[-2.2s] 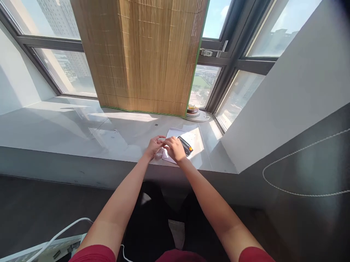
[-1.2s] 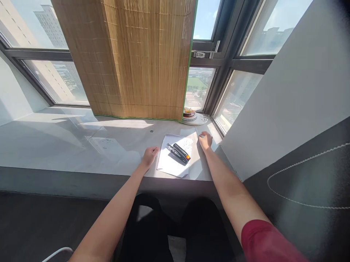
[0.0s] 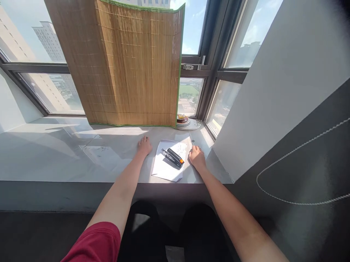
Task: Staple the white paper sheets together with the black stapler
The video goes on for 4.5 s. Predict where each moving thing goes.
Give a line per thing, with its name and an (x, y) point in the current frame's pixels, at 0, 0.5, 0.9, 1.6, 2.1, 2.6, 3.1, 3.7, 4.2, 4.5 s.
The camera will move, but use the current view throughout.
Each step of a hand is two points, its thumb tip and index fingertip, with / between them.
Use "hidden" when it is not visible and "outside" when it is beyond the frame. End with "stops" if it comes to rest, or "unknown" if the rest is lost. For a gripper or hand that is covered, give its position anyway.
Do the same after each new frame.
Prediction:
small strip of staples: (147, 138) hidden hidden hidden hidden (159, 159) (160, 159) (161, 159) hidden hidden
left hand: (148, 143)/(149, 138) (146, 149)/(152, 148) (149, 157)/(154, 152) (151, 156)/(156, 152) (153, 156)/(159, 154) (160, 158)/(161, 157) (159, 159)/(161, 160) (159, 159)/(162, 158) stops
right hand: (192, 152)/(190, 151) (191, 152)/(190, 151) (192, 152)/(190, 151) (173, 162)/(173, 155) (176, 162)/(174, 157) stops

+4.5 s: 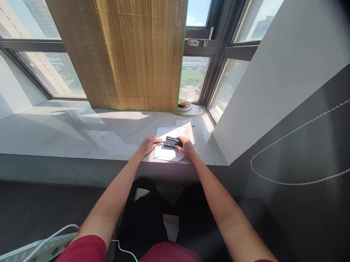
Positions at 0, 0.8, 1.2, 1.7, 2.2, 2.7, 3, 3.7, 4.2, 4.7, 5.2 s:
black stapler: (173, 142) (176, 142) (175, 144) (168, 147) (198, 149) (195, 148) stops
left hand: (161, 143)/(163, 142) (160, 143)/(161, 143) (162, 147)/(162, 141) (162, 151)/(163, 142) (163, 145)/(163, 145) (181, 166)/(184, 154) (182, 168)/(184, 154) (179, 169)/(186, 158) (179, 157)/(185, 147) (185, 161)/(190, 155) (191, 167)/(192, 153)
right hand: (175, 146)/(174, 141) (177, 145)/(176, 141) (176, 146)/(175, 142) (168, 148)/(167, 144) (197, 150)/(197, 146) (197, 150)/(192, 143) (196, 150)/(191, 143) (198, 150)/(193, 143) (198, 151)/(193, 143) (198, 150)/(193, 142) (196, 150)/(190, 142)

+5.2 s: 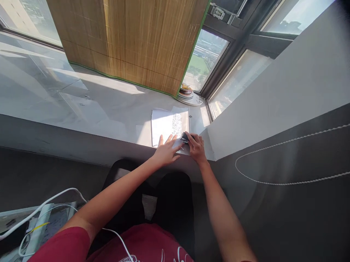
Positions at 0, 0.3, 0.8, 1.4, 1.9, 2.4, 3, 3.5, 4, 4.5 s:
black stapler: (187, 138) (186, 139) (187, 139) (186, 140) (185, 139) (189, 137) (190, 136) (186, 124) (176, 127) (179, 125)
left hand: (180, 156)/(184, 144) (181, 158)/(184, 142) (181, 160)/(185, 145) (181, 160)/(185, 145) (180, 160)/(184, 145) (180, 158)/(181, 141) (107, 116)/(97, 111) (106, 117)/(95, 112) stops
right hand: (189, 141)/(185, 132) (189, 141)/(185, 132) (189, 142)/(184, 133) (189, 143)/(183, 134) (186, 140)/(183, 134) (192, 138)/(191, 130) (190, 137)/(194, 131) (187, 126)/(189, 124) (177, 130)/(179, 127) (189, 114)/(189, 114)

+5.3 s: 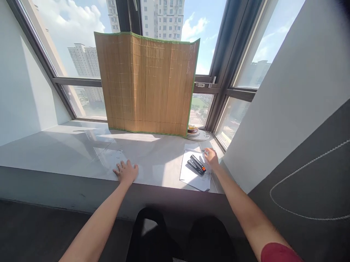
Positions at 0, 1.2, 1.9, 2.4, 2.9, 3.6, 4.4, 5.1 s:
black stapler: (197, 164) (157, 162) (185, 166) (182, 167) (182, 167) (184, 163) (183, 164) (182, 165)
white paper sheets: (196, 170) (156, 168) (186, 172) (183, 173) (184, 171) stops
left hand: (135, 165)/(128, 162) (131, 166)/(128, 163) (133, 167)/(131, 163) (172, 169)/(176, 162) (172, 169)/(176, 163) (174, 169)/(175, 162) (173, 161)/(170, 156) (152, 162)/(164, 157)
right hand: (205, 155)/(202, 153) (157, 151)/(159, 146) (184, 155)/(184, 150) (181, 154)/(179, 150) (182, 158)/(181, 158) (191, 158)/(187, 158) (184, 165)/(185, 161) (185, 168)/(183, 165)

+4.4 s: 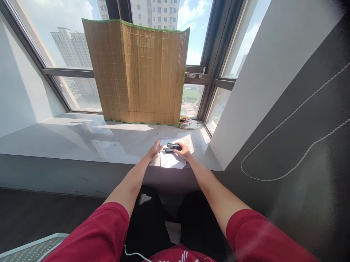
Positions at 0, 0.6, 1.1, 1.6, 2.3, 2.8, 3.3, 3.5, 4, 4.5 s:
left hand: (164, 145)/(162, 141) (145, 147)/(157, 143) (153, 142)/(161, 141) unknown
right hand: (174, 149)/(175, 145) (175, 151)/(173, 148) (174, 151)/(166, 149) (176, 149)/(173, 146) (170, 152)/(169, 151) (173, 149)/(173, 148) (191, 141)/(191, 141) (191, 139)/(190, 139) (192, 142)/(191, 144) (192, 143)/(191, 145)

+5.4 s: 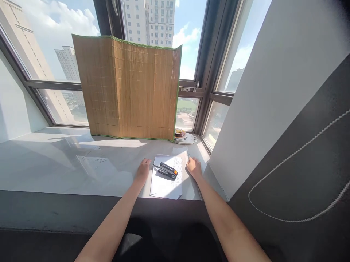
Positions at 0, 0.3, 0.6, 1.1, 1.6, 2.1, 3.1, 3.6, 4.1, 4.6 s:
black stapler: (167, 171) (167, 171) (166, 172) (167, 172) (167, 173) (167, 172) (169, 174) (165, 173) (186, 178) (187, 176)
white paper sheets: (168, 176) (168, 176) (168, 176) (168, 176) (168, 176) (168, 176) (168, 176) (168, 176) (187, 185) (188, 183)
left hand: (147, 167)/(152, 164) (150, 167)/(152, 167) (153, 169)/(155, 169) (156, 169)/(157, 169) (157, 170)/(158, 170) (157, 170)/(158, 170) (160, 177)/(160, 171) (158, 172)/(156, 174) (157, 169)/(153, 176) (157, 169)/(153, 176)
right hand: (190, 163)/(188, 165) (183, 162)/(181, 165) (168, 176)/(169, 172) (169, 177)/(170, 174) (169, 177)/(171, 175) (169, 177)/(170, 174) (172, 175)/(170, 170) (166, 178)/(165, 171) (190, 170)/(188, 169) (186, 161)/(186, 159)

